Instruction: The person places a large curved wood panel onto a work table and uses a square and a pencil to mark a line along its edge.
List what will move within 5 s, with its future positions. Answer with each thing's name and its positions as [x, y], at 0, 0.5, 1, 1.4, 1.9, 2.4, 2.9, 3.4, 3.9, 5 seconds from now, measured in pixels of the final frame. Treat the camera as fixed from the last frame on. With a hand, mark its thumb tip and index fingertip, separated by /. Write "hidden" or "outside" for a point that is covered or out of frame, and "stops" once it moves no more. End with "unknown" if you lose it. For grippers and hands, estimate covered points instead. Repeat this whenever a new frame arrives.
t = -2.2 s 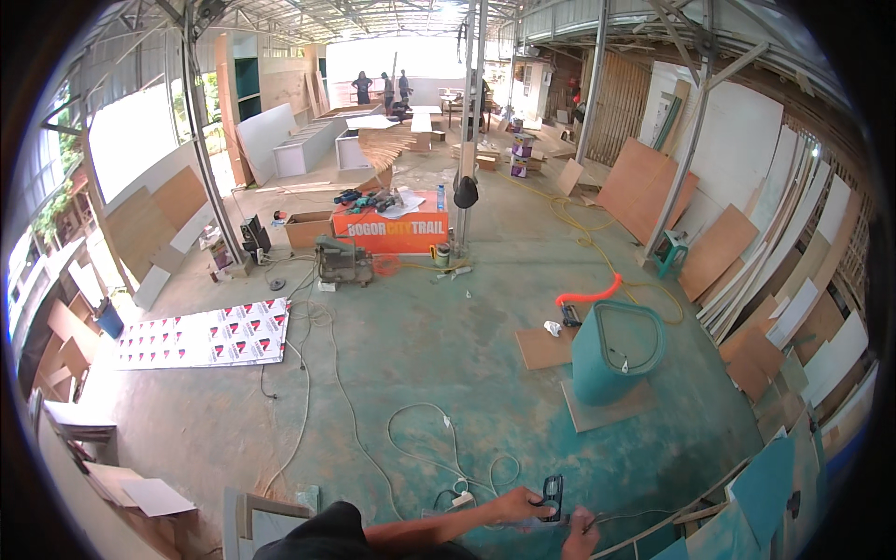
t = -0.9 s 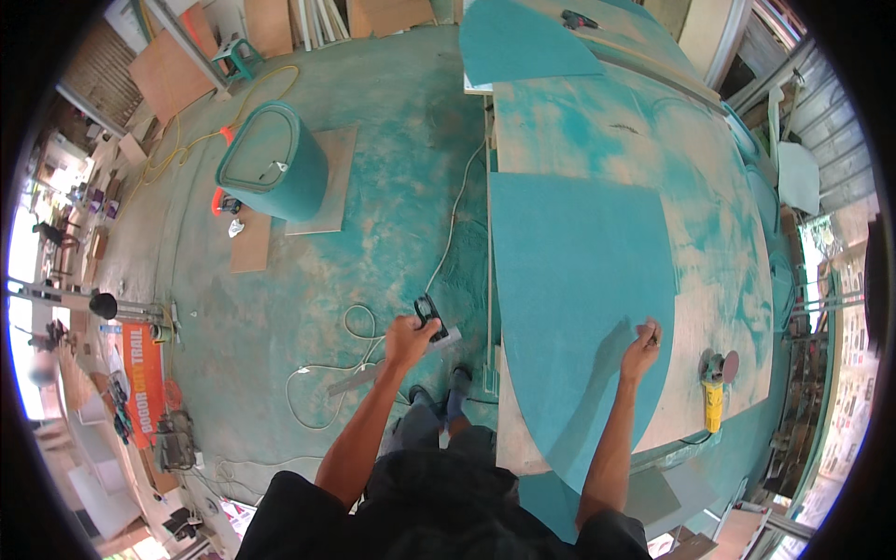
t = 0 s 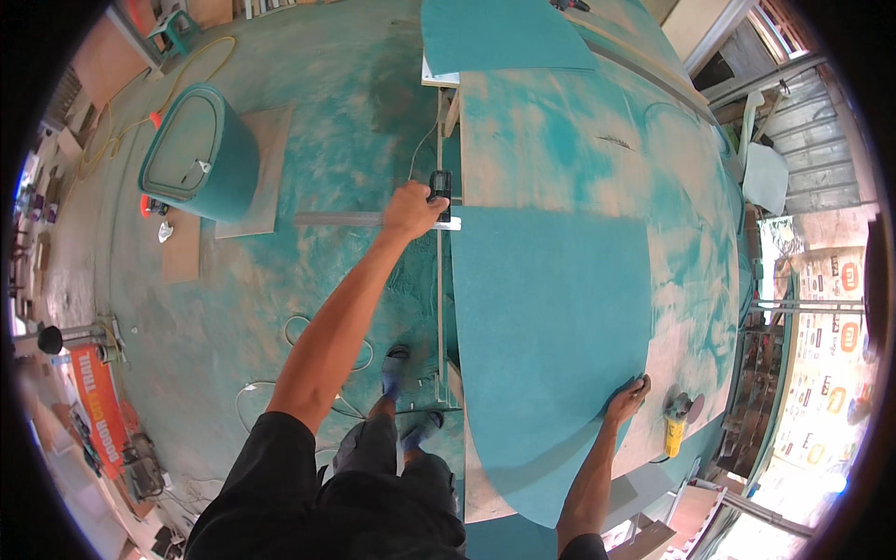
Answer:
combination square with black head: [438, 211] [439, 211] [443, 191] [442, 186] [443, 186] [444, 186] [441, 187] [443, 188] [444, 204] [455, 235]
dark pencil: [638, 388] [628, 339] [497, 231] [486, 232] [486, 231] [485, 231] [483, 233] [485, 239] [486, 259] [497, 289]
left hand: [446, 202]/[425, 202] [446, 200]/[426, 203] [448, 193]/[429, 198] [446, 189]/[427, 193] [446, 191]/[430, 191] [448, 193]/[431, 192] [445, 193]/[429, 193] [447, 197]/[431, 195] [447, 213]/[431, 213] [460, 242]/[442, 240]
right hand: [641, 380]/[647, 375] [631, 337]/[637, 326] [484, 215]/[481, 218] [473, 217]/[474, 218] [472, 216]/[475, 217] [472, 216]/[474, 218] [471, 217]/[474, 221] [473, 223]/[473, 227] [474, 241]/[474, 247] [484, 274]/[486, 276]

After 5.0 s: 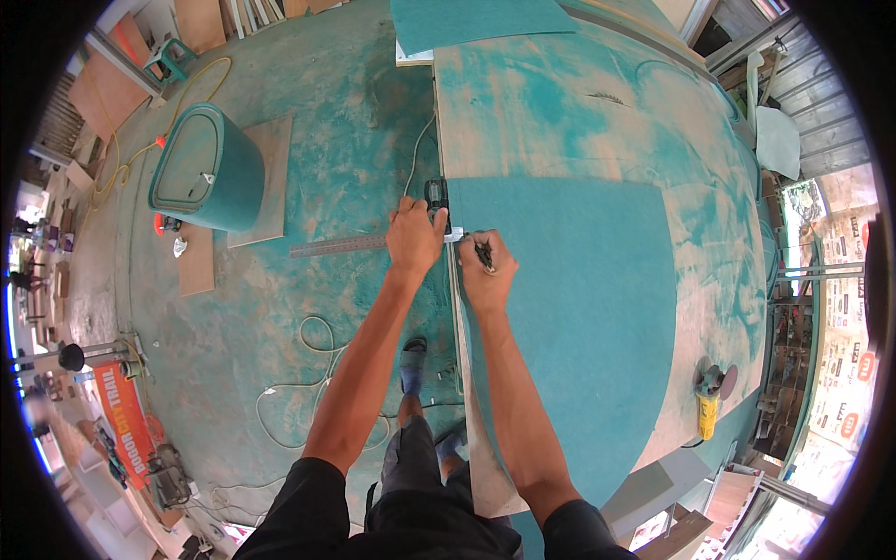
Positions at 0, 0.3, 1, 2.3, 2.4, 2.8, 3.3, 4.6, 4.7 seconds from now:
combination square with black head: [437, 206] [396, 234] [360, 435] [345, 469] [362, 462] [370, 483] [388, 471] [417, 355] [430, 351]
dark pencil: [483, 255] [602, 321] [644, 383] [563, 511] [574, 500] [536, 518] [632, 529] [519, 422] [517, 419]
large curved teal wood panel: [570, 311] [570, 311] [544, 328] [546, 363] [566, 357] [525, 344] [547, 319] stops
left hand: [442, 212]/[424, 212] [403, 227]/[386, 236] [356, 428]/[357, 432] [347, 465]/[339, 467] [365, 460]/[356, 462] [378, 485]/[364, 485] [389, 466]/[381, 472] [420, 360]/[404, 354] [431, 355]/[414, 348]
right hand: [468, 239]/[470, 242] [601, 300]/[601, 292] [621, 380]/[649, 370] [574, 506]/[575, 497] [580, 494]/[576, 491] [525, 513]/[523, 517] [633, 526]/[632, 518] [511, 419]/[501, 411] [507, 418]/[499, 409]

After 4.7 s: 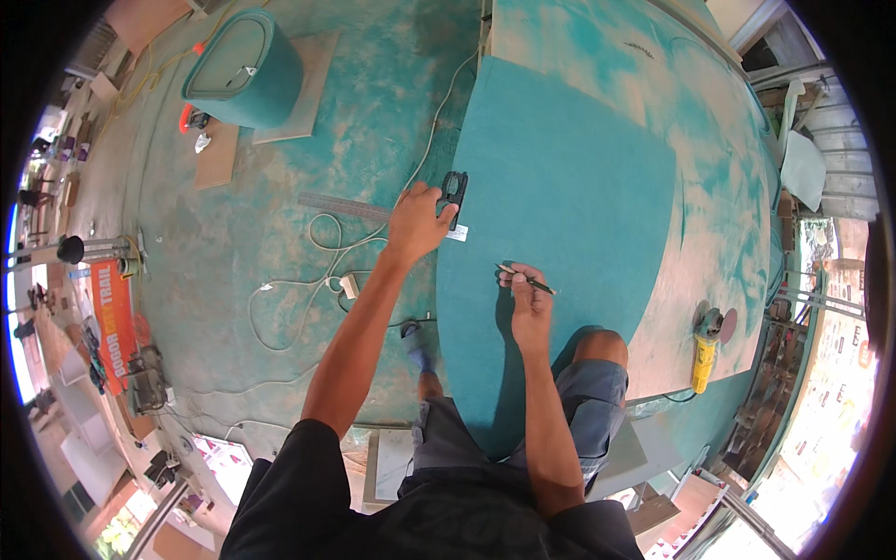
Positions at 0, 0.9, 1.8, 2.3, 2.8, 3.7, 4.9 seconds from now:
combination square with black head: [451, 204] [435, 212] [442, 204] [447, 194] [449, 184] [459, 154] [465, 140]
dark pencil: [528, 280] [479, 253] [479, 243] [482, 232] [484, 215] [493, 179] [640, 216]
left hand: [451, 207]/[435, 200] [437, 220]/[422, 217] [443, 214]/[429, 208] [449, 204]/[435, 200] [450, 194]/[436, 187] [458, 165]/[443, 159] [462, 142]/[451, 139]
right hand: [519, 274]/[511, 268] [464, 250]/[464, 242] [465, 242]/[464, 239] [469, 234]/[468, 232] [471, 216]/[470, 214] [479, 183]/[478, 181] [630, 208]/[622, 208]

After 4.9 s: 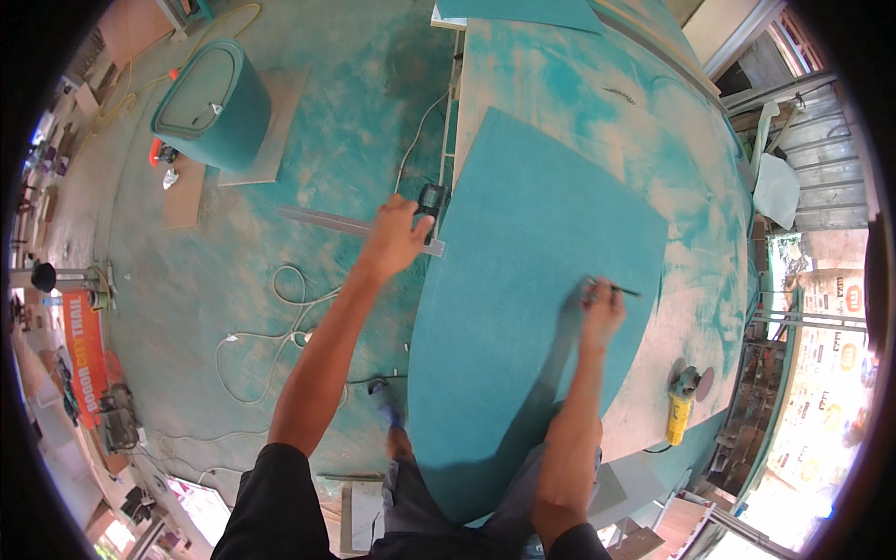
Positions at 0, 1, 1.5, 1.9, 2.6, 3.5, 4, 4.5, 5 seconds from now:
combination square with black head: [428, 214] [387, 374] [379, 384] [373, 406] [359, 345] [353, 178] stops
dark pencil: [616, 288] [591, 513] [616, 544] [629, 534] [706, 457] [470, 210] [458, 201] [450, 198] [441, 205]
large curved teal wood panel: [532, 294] [553, 303] [539, 308] [523, 312] stops
left hand: [425, 217]/[414, 211] [439, 353]/[425, 353] [434, 363]/[416, 361] [429, 382]/[409, 377] [381, 338]/[350, 341] [427, 138]/[392, 158] [416, 134]/[392, 153] stops
right hand: [605, 281]/[597, 280] [596, 505]/[600, 497] [623, 540]/[630, 532] [614, 542]/[614, 535] [687, 446]/[675, 417] [453, 198]/[447, 198] [439, 193]/[440, 191] [434, 191]/[436, 188] [431, 198]/[431, 192]

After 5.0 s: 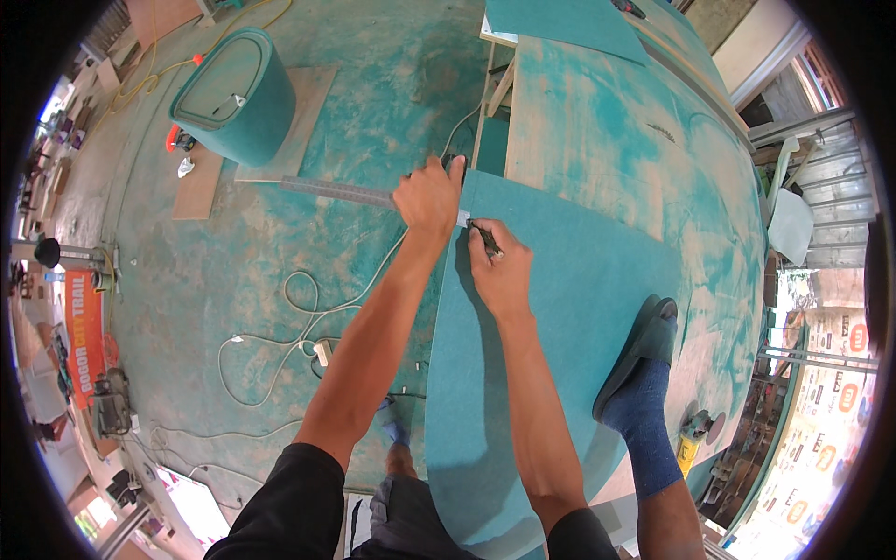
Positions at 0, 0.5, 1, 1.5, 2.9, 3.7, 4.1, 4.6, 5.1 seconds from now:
combination square with black head: [388, 200] [382, 221] [375, 253] [370, 288] [359, 384] [356, 420] [357, 436] [353, 437] [350, 416]
dark pencil: [487, 241] [482, 261] [475, 296] [470, 334] [455, 434] [452, 466] [451, 471] [484, 474] [472, 480]
left hand: [462, 159]/[435, 176] [456, 179]/[430, 196] [447, 209]/[424, 225] [442, 242]/[417, 258] [423, 340]/[402, 353] [415, 374]/[396, 389] [414, 392]/[395, 405] [411, 391]/[394, 409] [414, 368]/[394, 387]
right hand: [476, 232]/[477, 225] [471, 254]/[471, 247] [466, 288]/[466, 278] [458, 327]/[458, 319] [443, 428]/[443, 418] [442, 460]/[444, 450] [444, 465]/[445, 457] [478, 467]/[479, 454] [464, 472]/[467, 461]

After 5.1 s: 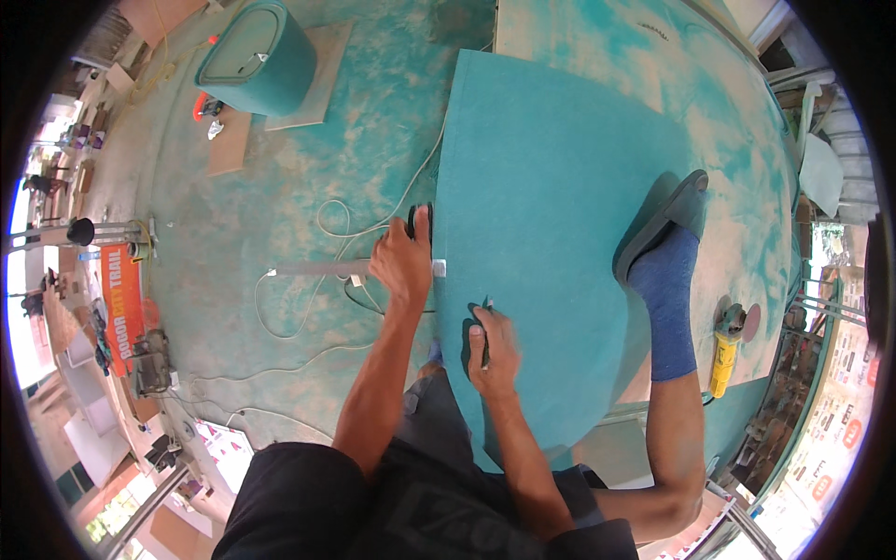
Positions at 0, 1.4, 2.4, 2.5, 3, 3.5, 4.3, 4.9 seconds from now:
combination square with black head: [364, 267] [355, 354] [422, 169] [429, 161] [371, 168] [370, 172] [371, 173] [359, 203]
dark pencil: [486, 336] hidden [480, 268] [481, 255] [478, 224] [457, 216] [448, 222] [439, 251]
large curved teal wood panel: [543, 235] [537, 212] [546, 221] stops
left hand: [424, 214]/[408, 240] [346, 339]/[348, 355] [419, 152]/[407, 167] [428, 141]/[412, 155] [438, 144]/[421, 155] [438, 146]/[419, 156] [439, 151]/[419, 162] [425, 176]/[407, 188]
right hand: [478, 326]/[480, 313] [409, 336]/[419, 303] [464, 254]/[476, 236] [466, 241]/[467, 225] [459, 213]/[463, 204] [444, 206]/[449, 201] [439, 211]/[442, 207] [430, 243]/[433, 237]

